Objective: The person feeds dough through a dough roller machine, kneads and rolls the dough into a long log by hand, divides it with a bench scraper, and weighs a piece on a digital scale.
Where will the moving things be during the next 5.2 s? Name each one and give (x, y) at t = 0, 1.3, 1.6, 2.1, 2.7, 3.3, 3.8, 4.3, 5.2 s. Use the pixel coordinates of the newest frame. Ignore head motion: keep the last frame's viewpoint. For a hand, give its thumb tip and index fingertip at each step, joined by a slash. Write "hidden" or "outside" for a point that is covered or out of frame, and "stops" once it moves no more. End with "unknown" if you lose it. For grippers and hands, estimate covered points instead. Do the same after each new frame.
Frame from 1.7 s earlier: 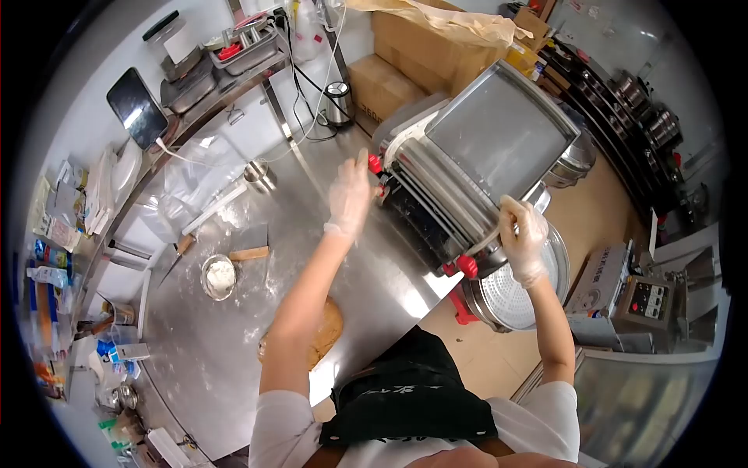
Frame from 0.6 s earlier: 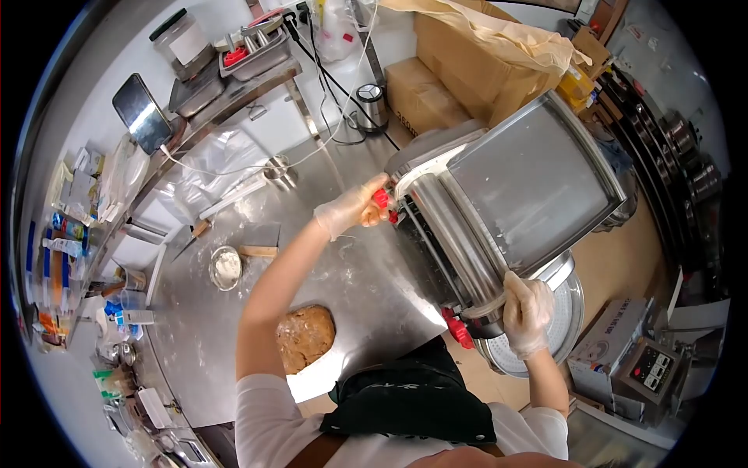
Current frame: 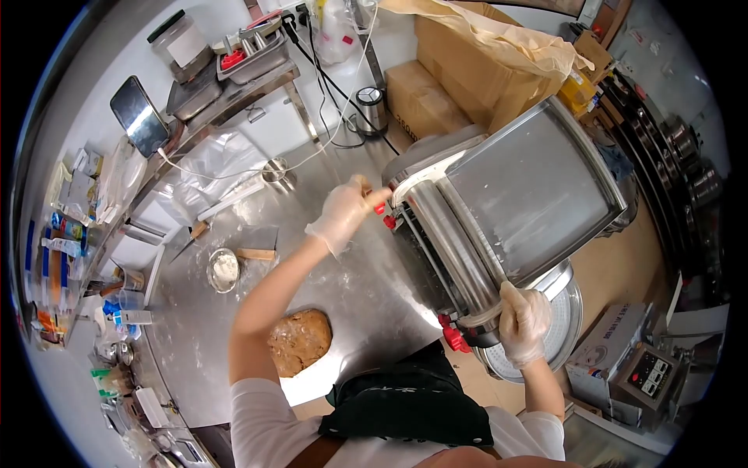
brown dough: (300, 340) (300, 340) (300, 340) (300, 340) (300, 340) (300, 340) (300, 340) (300, 340) (282, 346)
left hand: (391, 194)/(374, 196) (438, 358)/(435, 309) (470, 335)/(461, 343) (470, 338)/(458, 329) (466, 327)/(462, 345) (457, 318)/(461, 361) (457, 327)/(458, 350) (382, 323)/(375, 321) (264, 356)/(260, 342)
right hand: (509, 295)/(509, 284) (510, 295)/(509, 286) (512, 294)/(511, 286) (512, 293)/(512, 285) (512, 294)/(512, 286) (561, 315)/(572, 296) (515, 308)/(534, 288) (520, 309)/(529, 297) (305, 343)/(307, 336)

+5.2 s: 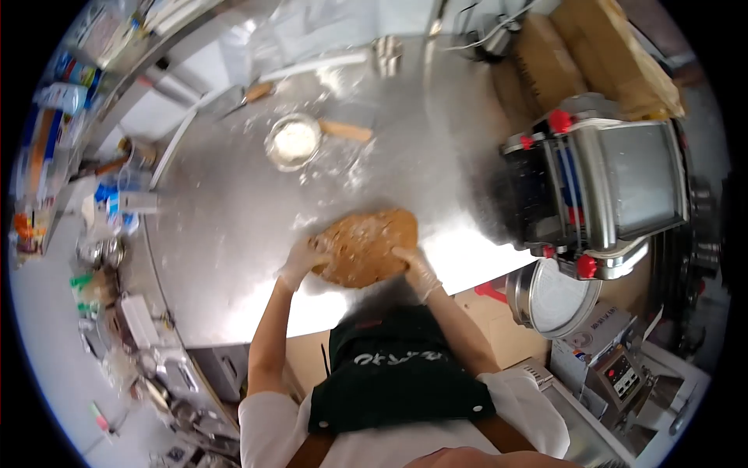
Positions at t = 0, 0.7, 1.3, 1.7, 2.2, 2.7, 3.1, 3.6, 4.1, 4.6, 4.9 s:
brown dough: (365, 247) (664, 182) (643, 177) (633, 179) (628, 182) (626, 188) (625, 190) (615, 191) (600, 192) (594, 187) (589, 183)
left hand: (332, 258)/(324, 240) (647, 175)/(635, 145) (609, 170)/(612, 143) (530, 146)/(526, 144) (560, 177)/(565, 175) (561, 174)/(562, 167) (561, 182)/(555, 163) (544, 183)/(542, 171) (530, 190)/(529, 176) (520, 187)/(520, 174) (514, 185)/(513, 172)
right hand: (396, 247)/(392, 239) (700, 193)/(691, 179) (677, 178)/(668, 165) (668, 178)/(670, 162) (665, 186)/(680, 170) (664, 196)/(676, 180) (665, 201)/(676, 189) (662, 211)/(673, 194) (524, 254)/(509, 252) (536, 220)/(535, 207) (528, 209)/(527, 199)

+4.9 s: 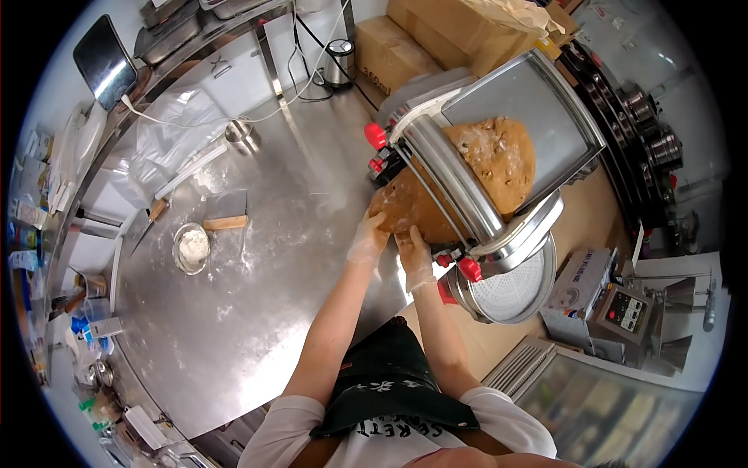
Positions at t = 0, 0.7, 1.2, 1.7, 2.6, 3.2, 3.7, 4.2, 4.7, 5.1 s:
brown dough: (472, 166) (420, 203) (415, 211) (406, 219) (370, 237) (354, 249) (307, 293) (259, 327) stops
left hand: (384, 211)/(383, 196) (365, 230)/(365, 217) (357, 232)/(369, 221) (340, 246)/(351, 230) (290, 269)/(298, 253) (277, 280)/(284, 263) (245, 347)/(243, 327) (194, 387)/(195, 386) (210, 390)/(211, 389) (219, 382)/(212, 378)
right hand: (411, 226)/(412, 214) (397, 240)/(397, 226) (392, 253)/(381, 241) (405, 283)/(396, 274) (398, 219)/(406, 205) (426, 203)/(422, 200) (355, 252)/(346, 250) (445, 275)/(449, 275) (444, 271)/(445, 268) (282, 320)/(279, 315)

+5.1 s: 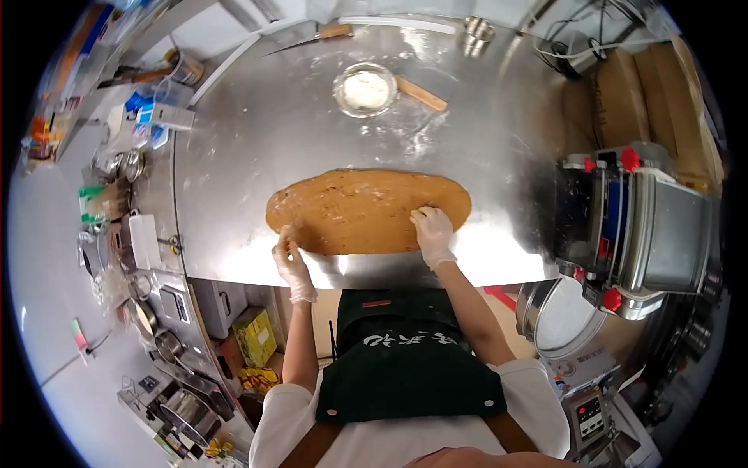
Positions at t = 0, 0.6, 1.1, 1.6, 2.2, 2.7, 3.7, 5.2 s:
brown dough: (368, 212) (364, 212) (388, 203) (416, 205) (414, 204) (413, 212) (680, 234) (648, 225)
left hand: (291, 242)/(284, 233) (313, 230)/(293, 214) (359, 207)/(351, 201) (435, 207)/(427, 186) (415, 230)/(401, 198) (390, 198)/(383, 188) (685, 239)/(684, 225) (604, 184)/(603, 181)
right hand: (415, 221)/(414, 215) (377, 223)/(382, 192) (382, 202)/(372, 195) (463, 191)/(477, 181) (415, 227)/(416, 199) (455, 197)/(459, 197) (718, 244)/(719, 233) (688, 229)/(690, 217)

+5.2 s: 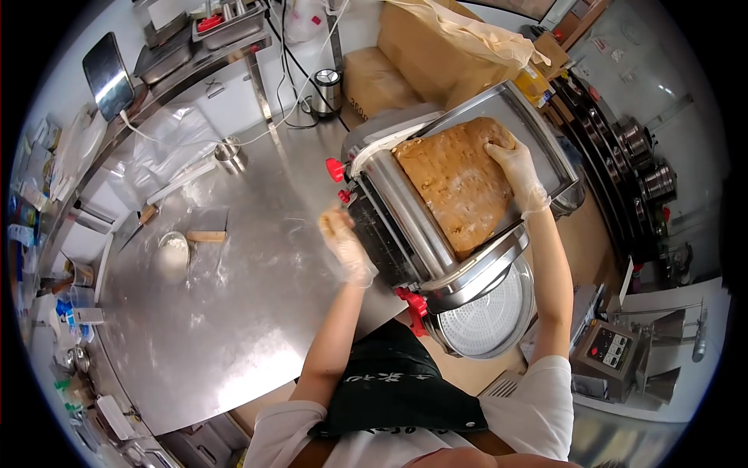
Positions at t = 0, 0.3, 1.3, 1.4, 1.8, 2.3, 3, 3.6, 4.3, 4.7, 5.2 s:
brown dough: (458, 184) (455, 183) (448, 191) (448, 192) (440, 192) (437, 198) (379, 232) (378, 239) (355, 252) (353, 258) (347, 266)
left hand: (332, 211)/(337, 206) (374, 212)/(398, 212) (383, 220)/(390, 208) (382, 221)/(389, 209) (376, 226)/(381, 214) (369, 233)/(370, 220) unknown
right hand: (486, 144)/(486, 130) (483, 148)/(493, 127) (468, 160)/(470, 129) (465, 162)/(469, 130) (453, 173)/(461, 135) unknown

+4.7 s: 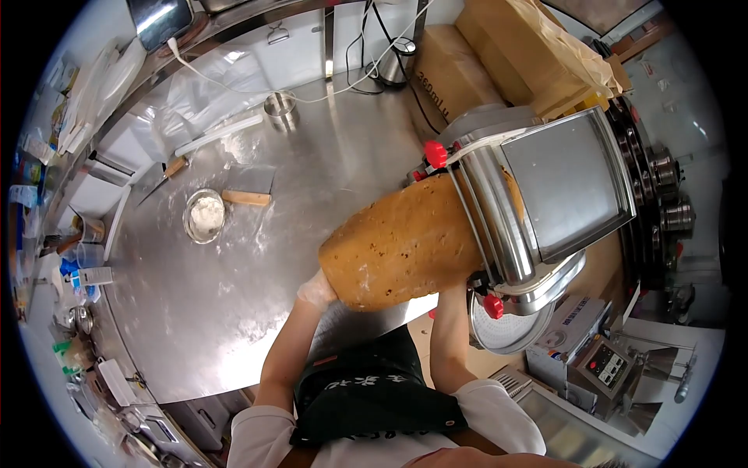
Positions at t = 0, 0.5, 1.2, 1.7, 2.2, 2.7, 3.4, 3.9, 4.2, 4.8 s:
brown dough: (406, 240) (399, 248) (271, 302) (275, 299) (262, 308) stops
small metal bowl of flour: (205, 215) (205, 215) (205, 215) (205, 215) (204, 216) (230, 230) (221, 234) stops
left hand: (346, 254)/(360, 246) (336, 268)/(350, 265) (207, 316)/(191, 310) (230, 300)/(206, 289) (199, 239)/(194, 240) (202, 250)/(197, 245) (171, 342)/(174, 334) (213, 312)/(186, 303) (226, 311)/(204, 299) (213, 300)/(202, 285)
right hand: (470, 225)/(459, 212) (448, 233)/(435, 221) (308, 293)/(308, 278) (281, 296)/(279, 264) (261, 262)/(260, 254) (234, 232)/(233, 226) (250, 288)/(244, 284) (261, 303)/(252, 278) (242, 325)/(231, 297) (269, 270)/(276, 257)

